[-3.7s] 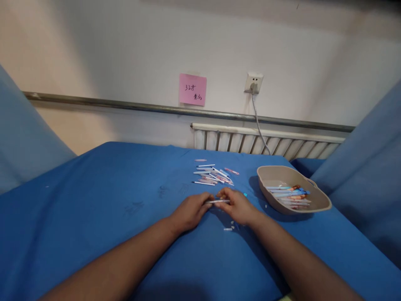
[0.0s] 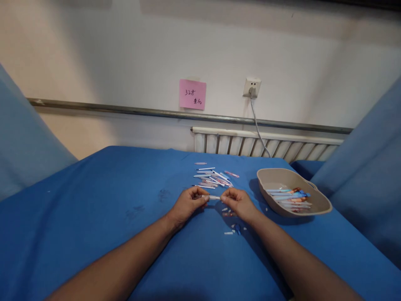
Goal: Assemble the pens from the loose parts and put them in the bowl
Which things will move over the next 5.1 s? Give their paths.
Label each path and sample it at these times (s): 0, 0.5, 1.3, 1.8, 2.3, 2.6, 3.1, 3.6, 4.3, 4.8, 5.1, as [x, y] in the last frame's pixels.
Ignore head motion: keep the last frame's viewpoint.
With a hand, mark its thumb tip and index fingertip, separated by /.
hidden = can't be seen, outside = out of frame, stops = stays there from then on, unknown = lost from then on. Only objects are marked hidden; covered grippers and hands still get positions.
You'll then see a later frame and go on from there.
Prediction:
pale pink pen: [215, 197] [215, 197] [216, 194] [217, 197] [223, 184] [283, 192] hidden hidden hidden hidden hidden
pink pen grip section: hidden hidden hidden hidden hidden hidden hidden [203, 194] [213, 202] stops
white pen refill: hidden hidden hidden hidden hidden hidden [208, 187] [210, 195] [216, 208] stops
left hand: [212, 198]/[207, 197] [210, 195]/[206, 196] [211, 199]/[208, 192] [210, 195]/[204, 200] [207, 190]/[209, 188] [208, 192]/[207, 190] [201, 193]/[206, 186] [201, 195]/[205, 191] [212, 205]/[210, 205] [215, 205]/[215, 204] [212, 202]/[213, 201]
right hand: [220, 199]/[223, 201] [222, 199]/[224, 202] [224, 197]/[226, 200] [223, 198]/[226, 201] [236, 189]/[231, 186] [292, 191]/[289, 192] [248, 203]/[241, 200] [239, 215]/[232, 213] [236, 205]/[233, 204] [232, 207]/[233, 212] [233, 211]/[234, 212]

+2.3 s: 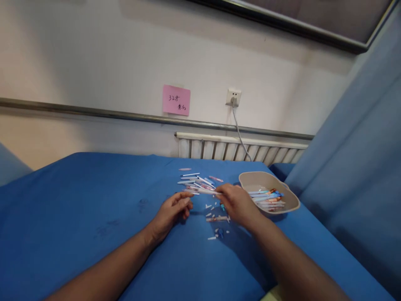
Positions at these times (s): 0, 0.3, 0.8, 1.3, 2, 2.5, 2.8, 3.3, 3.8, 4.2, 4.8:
pale pink pen: [207, 191] [262, 195] hidden hidden hidden hidden hidden hidden hidden hidden hidden
pink pen grip section: hidden hidden hidden [187, 202] [198, 210] [199, 210] [198, 208] [194, 212] [204, 217] [195, 205] [199, 211]
white pen refill: hidden hidden [192, 195] [195, 203] [200, 215] [198, 214] [198, 214] [198, 214] [208, 219] [222, 201] [219, 204]
left hand: [190, 198]/[193, 196] [192, 200]/[191, 197] [185, 201]/[190, 193] [185, 203]/[190, 199] [196, 213]/[195, 213] [199, 213]/[200, 212] [196, 210]/[197, 209] [190, 213]/[189, 218] [204, 220]/[205, 221] [194, 207]/[195, 209] [199, 213]/[200, 214]
right hand: [219, 195]/[215, 193] [270, 193]/[268, 195] [231, 208]/[225, 205] [223, 221]/[216, 220] [220, 211]/[218, 211] [216, 214]/[217, 218] [218, 217]/[218, 219] [218, 214]/[216, 215] [213, 216]/[212, 217] [234, 193]/[233, 201] [229, 198]/[228, 202]

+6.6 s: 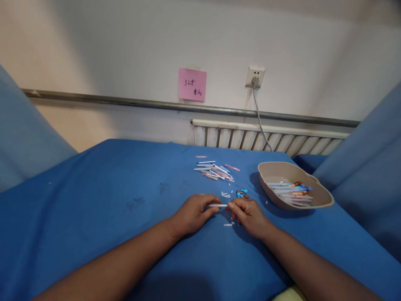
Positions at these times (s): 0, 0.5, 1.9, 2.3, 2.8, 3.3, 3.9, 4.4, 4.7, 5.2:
pink pen grip section: [210, 206] [202, 198] [214, 207] [216, 209] [217, 209] [218, 209] [223, 210] [221, 210] [222, 204] [222, 202]
white pen refill: [219, 206] [208, 187] [223, 208] [224, 209] hidden hidden hidden hidden hidden hidden
left hand: [219, 210]/[223, 209] [211, 190]/[209, 191] [219, 211]/[223, 210] [221, 213]/[224, 213] [224, 212]/[227, 214] [224, 213]/[226, 213] [223, 214]/[227, 213] [224, 216]/[228, 211] [219, 198]/[215, 210] [223, 205]/[217, 203]
right hand: [228, 205]/[233, 219] [241, 205]/[238, 203] [232, 209]/[227, 210] [232, 211]/[227, 213] [231, 213]/[229, 214] [231, 212]/[230, 213] [230, 212]/[230, 215] [229, 211]/[230, 215] [231, 206]/[232, 210] [232, 206]/[232, 208]

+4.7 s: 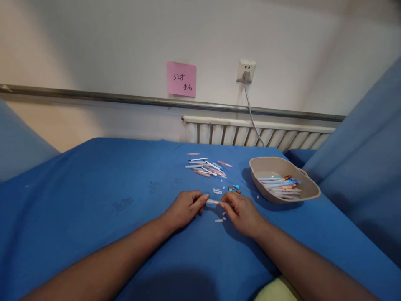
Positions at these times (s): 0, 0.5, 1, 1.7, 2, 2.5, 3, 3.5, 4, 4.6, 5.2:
pink pen grip section: [212, 201] [213, 200] [213, 201] [211, 200] [253, 171] [266, 178] hidden hidden hidden hidden hidden
pink patterned pen barrel: [223, 204] hidden hidden hidden [268, 171] hidden hidden hidden hidden hidden hidden
pile of loose pen parts: [206, 168] [206, 168] [206, 168] [206, 168] [206, 168] [206, 168] [207, 170] [202, 169] [202, 174] [199, 195] [199, 196]
left hand: [209, 196]/[205, 209] [213, 203]/[208, 201] [212, 202]/[208, 199] [212, 202]/[209, 198] [208, 194]/[207, 188] [205, 192]/[206, 191] [195, 163]/[197, 157] [198, 158]/[197, 154] [201, 166]/[200, 166] [195, 185]/[197, 186] [180, 196]/[186, 190]
right hand: [222, 204]/[223, 207] [223, 203]/[223, 206] [223, 203]/[224, 206] [221, 206]/[218, 207] [268, 173]/[261, 173] [278, 172]/[270, 168] [220, 176]/[218, 169] [210, 166]/[210, 165] [203, 173]/[204, 171] [200, 192]/[201, 186] [238, 197]/[234, 194]

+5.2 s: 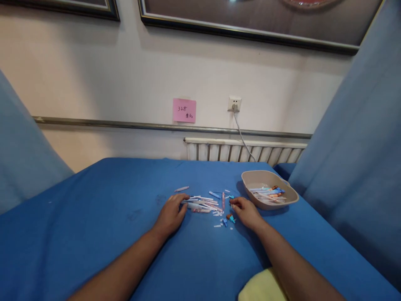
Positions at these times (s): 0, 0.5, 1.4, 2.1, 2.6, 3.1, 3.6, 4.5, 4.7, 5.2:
white pen refill: hidden hidden hidden [227, 190] [231, 216] [222, 214] [226, 205] [204, 240] [205, 238] [205, 220]
gray-blue pen grip section: hidden hidden hidden hidden [197, 213] [198, 218] [205, 214] hidden hidden hidden
left hand: [186, 205]/[191, 200] [199, 217]/[205, 214] [198, 211]/[197, 212] [199, 228]/[203, 227] [184, 201]/[187, 200] [196, 217]/[198, 216] [205, 216]/[209, 219] [214, 226]/[213, 240] [212, 220]/[210, 234] [209, 209]/[207, 217]
right hand: [235, 206]/[231, 204] [222, 214]/[217, 213] [222, 209]/[221, 212] [238, 191]/[242, 193] [232, 200]/[232, 205] [228, 203]/[229, 202] [235, 198]/[235, 198] [213, 226]/[209, 230] [212, 226]/[209, 221] [198, 234]/[201, 243]

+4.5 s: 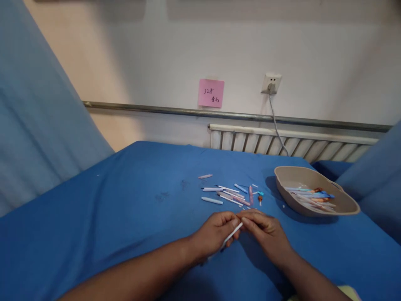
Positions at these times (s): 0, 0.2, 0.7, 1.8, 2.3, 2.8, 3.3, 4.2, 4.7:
white pen refill: [232, 233] [233, 231] [233, 211] [270, 200] [262, 204] [261, 204] [260, 205] [257, 207] [256, 207]
left hand: [244, 221]/[241, 235] [242, 214]/[238, 227] [238, 200]/[235, 208] [228, 202]/[227, 202] [200, 204]/[203, 205] [194, 210]/[193, 211] [212, 205]/[213, 208] [231, 209]/[226, 208] [233, 211]/[226, 209]
right hand: [243, 220]/[237, 223] [241, 220]/[237, 213] [226, 225]/[227, 234] [269, 190]/[262, 200] [260, 195]/[255, 205] [258, 197]/[253, 206] [257, 197]/[251, 207] [254, 202]/[250, 209] [253, 203]/[250, 210]

